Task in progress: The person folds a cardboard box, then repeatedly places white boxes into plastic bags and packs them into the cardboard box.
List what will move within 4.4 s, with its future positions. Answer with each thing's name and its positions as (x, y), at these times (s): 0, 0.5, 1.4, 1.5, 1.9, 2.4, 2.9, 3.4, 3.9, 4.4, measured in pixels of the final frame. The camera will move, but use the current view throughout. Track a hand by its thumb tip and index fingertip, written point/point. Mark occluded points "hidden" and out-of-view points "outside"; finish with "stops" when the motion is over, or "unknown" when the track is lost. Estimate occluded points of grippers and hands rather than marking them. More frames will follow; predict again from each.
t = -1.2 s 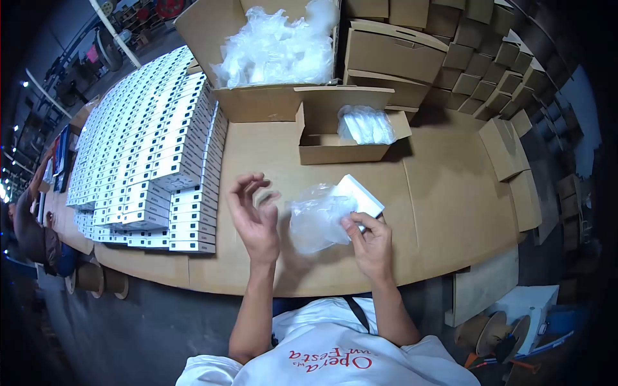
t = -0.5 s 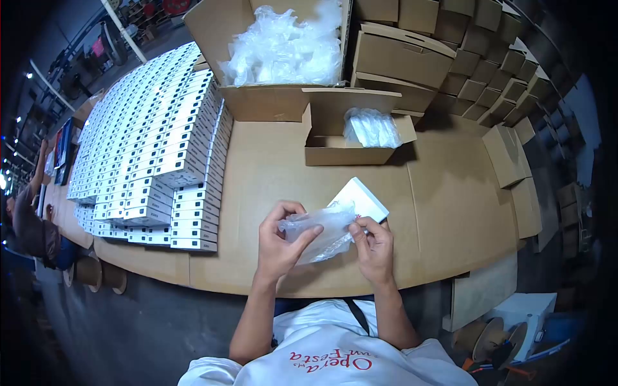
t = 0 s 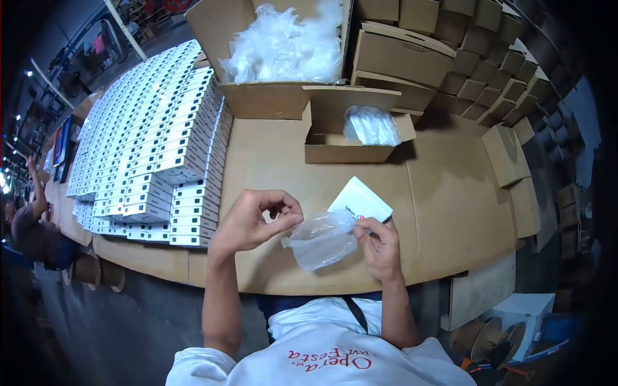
small white box: (359, 205) (363, 204) (370, 211) (378, 207) (387, 204) (359, 203) (331, 205) (328, 215) (324, 220) (326, 230)
clear plastic bag: (322, 239) (334, 226) (327, 237) (329, 229) (326, 227) (324, 235) (327, 229) (324, 234) (321, 225) (325, 230)
left hand: (297, 220)/(294, 217) (337, 236)/(330, 215) (296, 194)/(293, 178) (263, 181)/(266, 167) (334, 242)/(326, 227) (337, 247)/(324, 227) (334, 240)/(320, 214) (299, 218)/(300, 210) (294, 217)/(292, 212) (296, 223)/(298, 219)
right hand: (355, 228)/(353, 225) (351, 233)/(353, 228) (359, 238)/(362, 235) (364, 232)/(365, 229) (386, 221)/(379, 216) (372, 216)/(370, 197) (370, 221)/(342, 194) (350, 217)/(354, 200) (352, 223)/(353, 221) (352, 237)/(353, 236)

